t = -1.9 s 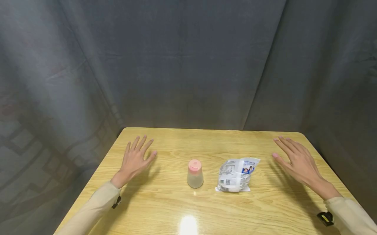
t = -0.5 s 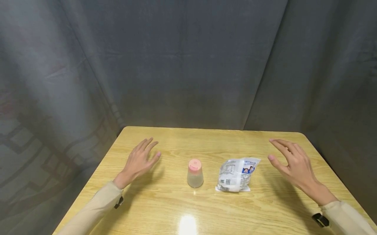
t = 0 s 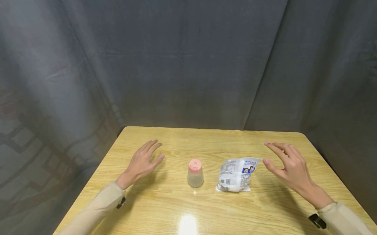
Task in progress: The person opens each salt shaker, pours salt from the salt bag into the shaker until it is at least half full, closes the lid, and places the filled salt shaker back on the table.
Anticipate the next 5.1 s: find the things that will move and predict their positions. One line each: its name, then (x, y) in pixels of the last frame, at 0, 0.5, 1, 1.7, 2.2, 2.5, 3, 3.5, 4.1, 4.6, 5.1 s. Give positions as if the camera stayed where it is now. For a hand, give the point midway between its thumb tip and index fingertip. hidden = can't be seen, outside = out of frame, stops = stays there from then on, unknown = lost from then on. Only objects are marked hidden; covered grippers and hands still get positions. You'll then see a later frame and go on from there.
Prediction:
left hand: (163, 151) (166, 152) (169, 154) (171, 157) (174, 160) (175, 161) (178, 162) (181, 164) (187, 167) (192, 171) (196, 171)
right hand: (270, 154) (263, 158) (247, 167) (236, 169) (226, 170) (223, 169) (217, 171) (213, 170) (208, 169) (202, 169) (195, 166)

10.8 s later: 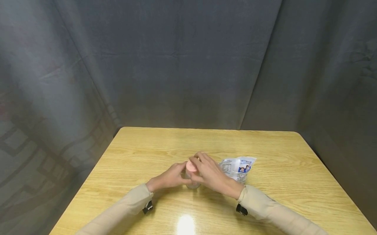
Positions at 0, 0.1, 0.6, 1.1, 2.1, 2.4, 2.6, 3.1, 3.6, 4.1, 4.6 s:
pink salt shaker lid: (191, 166) (191, 166) (191, 166) (192, 166) (192, 166) (192, 166) (192, 165) (193, 165) (196, 166) (199, 170) (201, 177)
right hand: (190, 168) (190, 168) (190, 168) (190, 169) (191, 169) (192, 168) (192, 167) (193, 167) (195, 167) (199, 173) (202, 182)

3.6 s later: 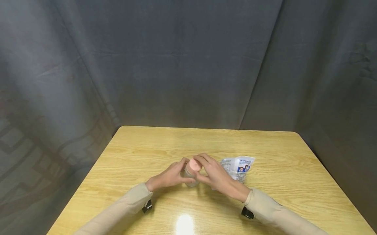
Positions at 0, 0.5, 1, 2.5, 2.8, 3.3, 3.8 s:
pink salt shaker lid: (195, 165) (198, 169) (201, 177) (203, 196) stops
right hand: (195, 166) (198, 172) (201, 182) (205, 200) (204, 201) (202, 201) (202, 197)

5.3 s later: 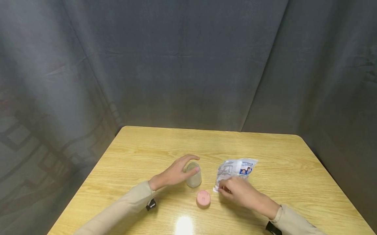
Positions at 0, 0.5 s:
right hand: (222, 194) (244, 195)

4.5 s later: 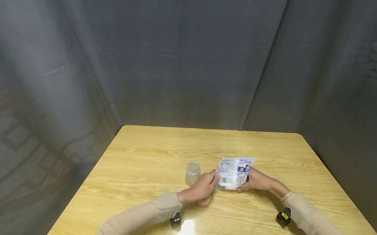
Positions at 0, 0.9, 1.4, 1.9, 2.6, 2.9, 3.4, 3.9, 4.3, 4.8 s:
white printed salt bag: (234, 173) (231, 162) (229, 155) (228, 153) (227, 154) (225, 155) (223, 155) (222, 155) (221, 155) (219, 155)
left hand: (224, 177) (223, 167) (223, 162) (223, 161) (222, 164) (222, 166) (219, 167) (218, 166) (219, 168) (219, 169)
right hand: (236, 181) (238, 168) (239, 158) unknown

